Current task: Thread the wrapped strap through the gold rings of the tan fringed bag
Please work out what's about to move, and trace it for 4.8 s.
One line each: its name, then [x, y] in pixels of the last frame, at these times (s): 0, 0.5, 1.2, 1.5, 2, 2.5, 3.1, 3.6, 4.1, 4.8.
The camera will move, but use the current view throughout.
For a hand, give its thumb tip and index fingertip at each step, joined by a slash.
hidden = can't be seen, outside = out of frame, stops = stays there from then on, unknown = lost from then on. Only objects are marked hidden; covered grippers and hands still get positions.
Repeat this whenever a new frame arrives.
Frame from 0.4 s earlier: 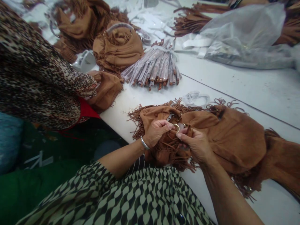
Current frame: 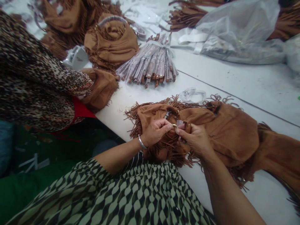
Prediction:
plastic-wrapped strap: [181, 126] [180, 128] [179, 130] [178, 128] [181, 125] [178, 125] [175, 127] [180, 126] [181, 126] [183, 125]
left hand: [173, 126]/[171, 128] [184, 135]/[177, 133] [177, 138]/[170, 135] [178, 140]/[170, 136] [179, 140]/[170, 136] [180, 143]/[171, 138] [176, 140]/[172, 132] [177, 135]/[174, 138] [184, 132]/[188, 135] [185, 133]/[188, 140]
right hand: [175, 129]/[177, 130] [183, 131]/[194, 129] [172, 132]/[179, 136] [173, 134]/[179, 136] [178, 125]/[183, 134] [175, 128]/[181, 138] [176, 132]/[182, 139] [179, 133]/[182, 132] [187, 136]/[190, 134] [187, 137]/[189, 134]

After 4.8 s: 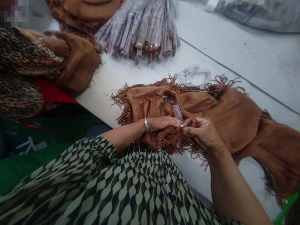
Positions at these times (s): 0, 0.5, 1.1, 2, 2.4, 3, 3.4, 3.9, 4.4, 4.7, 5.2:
plastic-wrapped strap: [179, 114] [180, 117] [182, 121] [199, 115] [198, 115] [199, 117] [198, 117] [189, 117] [193, 118] [186, 121] [188, 118]
left hand: [180, 125]/[183, 132] [180, 131]/[177, 134] [178, 130]/[179, 132] [179, 132]/[179, 133] [178, 133]/[179, 133] [178, 134]/[177, 132] [181, 135]/[176, 134] [179, 133]/[172, 140] [177, 131]/[171, 135] [177, 131]/[172, 135] [177, 130]/[173, 134]
right hand: [182, 129]/[185, 125] [180, 131]/[180, 127] [187, 131]/[190, 140] [190, 135]/[185, 130] [189, 136]/[183, 131] [187, 137]/[181, 131] [186, 130]/[187, 133] [181, 133]/[191, 141] [179, 135]/[185, 139] [179, 136]/[175, 133] [179, 134]/[186, 139]

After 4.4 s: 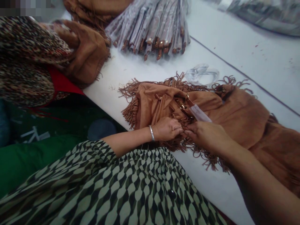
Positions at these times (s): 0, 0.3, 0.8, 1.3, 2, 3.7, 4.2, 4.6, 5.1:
tan fringed bag: [160, 111] [160, 110] [160, 111] [161, 112] [161, 111] [161, 110] [158, 114] [157, 118] [155, 114]
plastic-wrapped strap: [202, 115] [194, 117] [197, 115] [196, 106] [209, 127] hidden [212, 114] [211, 128] [208, 121]
left hand: [184, 127]/[177, 131] [184, 127]/[178, 131] [185, 126]/[180, 130] [193, 126]/[185, 107] [183, 125]/[175, 121] [176, 123]/[176, 120] [178, 132]/[186, 128] [169, 145]/[178, 139] [173, 152]/[174, 140]
right hand: [186, 131]/[191, 135] [185, 132]/[181, 129] [187, 130]/[194, 136] [189, 116]/[200, 122] [182, 118]/[189, 124] unknown

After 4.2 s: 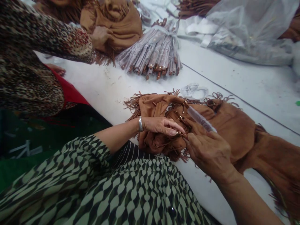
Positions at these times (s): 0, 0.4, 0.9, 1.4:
plastic-wrapped strap: [203, 121] [203, 132] [201, 126] [195, 118]
left hand: [178, 136]/[184, 135] [171, 150]/[178, 145] [175, 155]/[175, 146] [175, 150]/[176, 142]
right hand: [187, 138]/[189, 142] [190, 149]/[190, 155] [187, 146]/[187, 151] [180, 138]/[191, 143]

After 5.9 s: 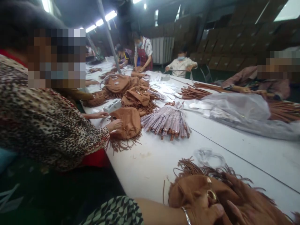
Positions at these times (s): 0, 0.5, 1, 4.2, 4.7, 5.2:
tan fringed bag: [218, 201] [204, 192] [205, 203] [200, 187] [200, 187] [208, 215]
plastic-wrapped strap: hidden hidden hidden [161, 164] [177, 183] [214, 216]
left hand: [225, 212]/[220, 208] [197, 162]/[195, 169] unknown

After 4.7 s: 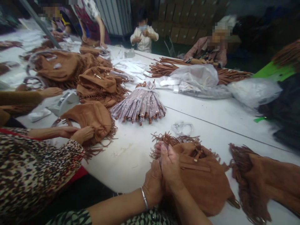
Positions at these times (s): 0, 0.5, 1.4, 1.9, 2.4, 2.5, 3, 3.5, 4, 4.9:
tan fringed bag: [198, 178] [190, 180] [188, 170] [190, 173] [186, 180] [186, 182] [185, 178] [185, 181] [181, 176] [184, 169]
plastic-wrapped strap: [162, 164] [194, 176] hidden hidden [190, 186] [190, 189] [195, 197] [205, 185] [198, 196] [195, 194]
left hand: [169, 172]/[166, 158] [161, 138]/[163, 143] [161, 144]/[161, 146] [164, 142]/[165, 141] [168, 148]/[167, 147] [169, 149]/[167, 147] [173, 152]/[173, 148] [189, 173]/[182, 170] [186, 182]/[178, 177] [183, 181]/[176, 179]
right hand: [160, 143]/[157, 142] [183, 157]/[184, 166] [170, 150]/[171, 155] [167, 147]/[167, 149] [173, 165]/[173, 162] [172, 166]/[172, 163] [176, 168]/[173, 165] [188, 151]/[189, 156] [178, 159]/[179, 163] [177, 165]/[177, 167]

